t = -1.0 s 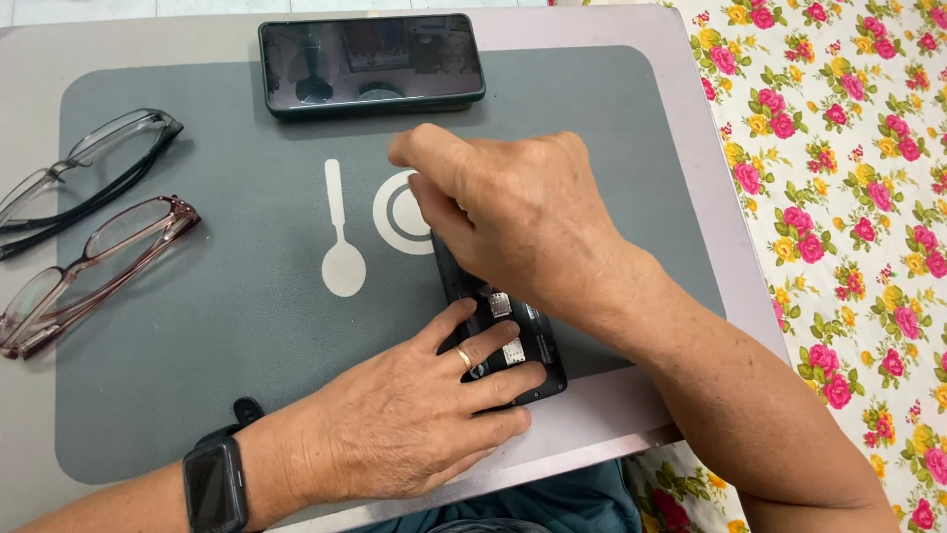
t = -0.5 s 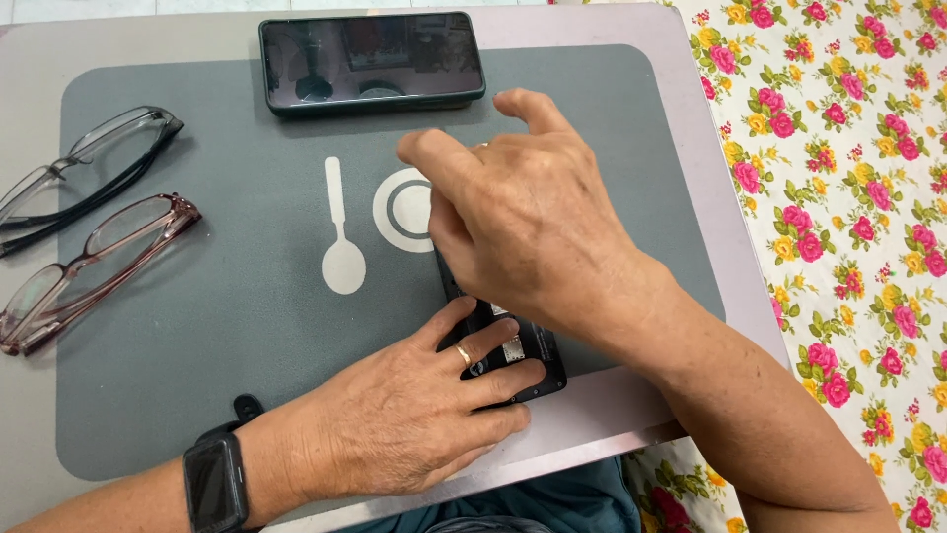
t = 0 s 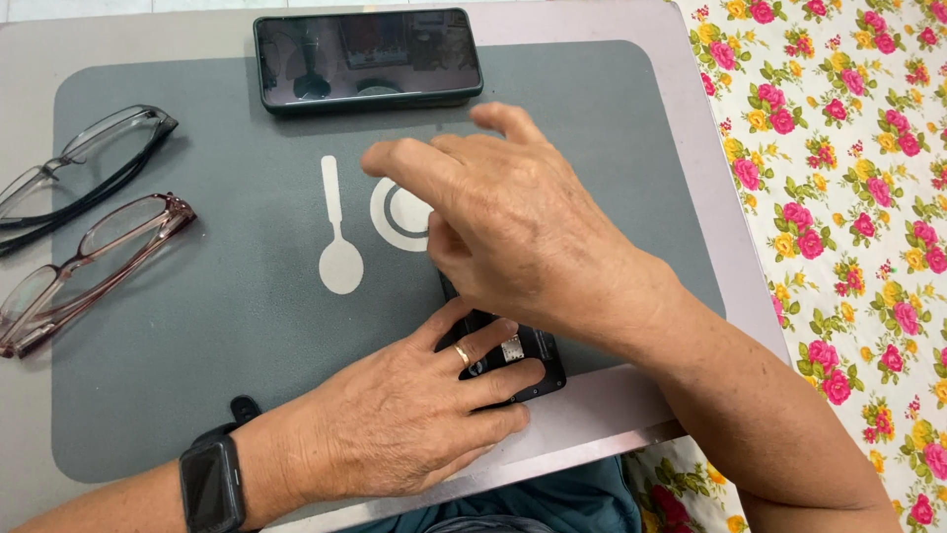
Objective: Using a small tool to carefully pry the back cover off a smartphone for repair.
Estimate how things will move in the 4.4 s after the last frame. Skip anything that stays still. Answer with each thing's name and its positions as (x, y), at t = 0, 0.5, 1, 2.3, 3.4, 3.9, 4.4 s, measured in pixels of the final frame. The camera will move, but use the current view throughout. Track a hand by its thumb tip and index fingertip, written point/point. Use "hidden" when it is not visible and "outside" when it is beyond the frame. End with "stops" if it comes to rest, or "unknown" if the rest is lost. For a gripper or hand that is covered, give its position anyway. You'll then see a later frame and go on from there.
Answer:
small thin repair tool: hidden (487, 222) (484, 217) (463, 209) (461, 203) (470, 218) hidden
left hand: (499, 437)/(518, 415) (498, 436)/(513, 414) (498, 440)/(520, 414) (497, 436)/(507, 415) (494, 428)/(503, 366) (499, 453)/(532, 368) (504, 427)/(534, 346)
right hand: (472, 205)/(380, 173) (458, 206)/(375, 167) (459, 187)/(389, 155) (444, 173)/(400, 162) (419, 176)/(404, 150) (466, 191)/(396, 148) (454, 192)/(394, 150)

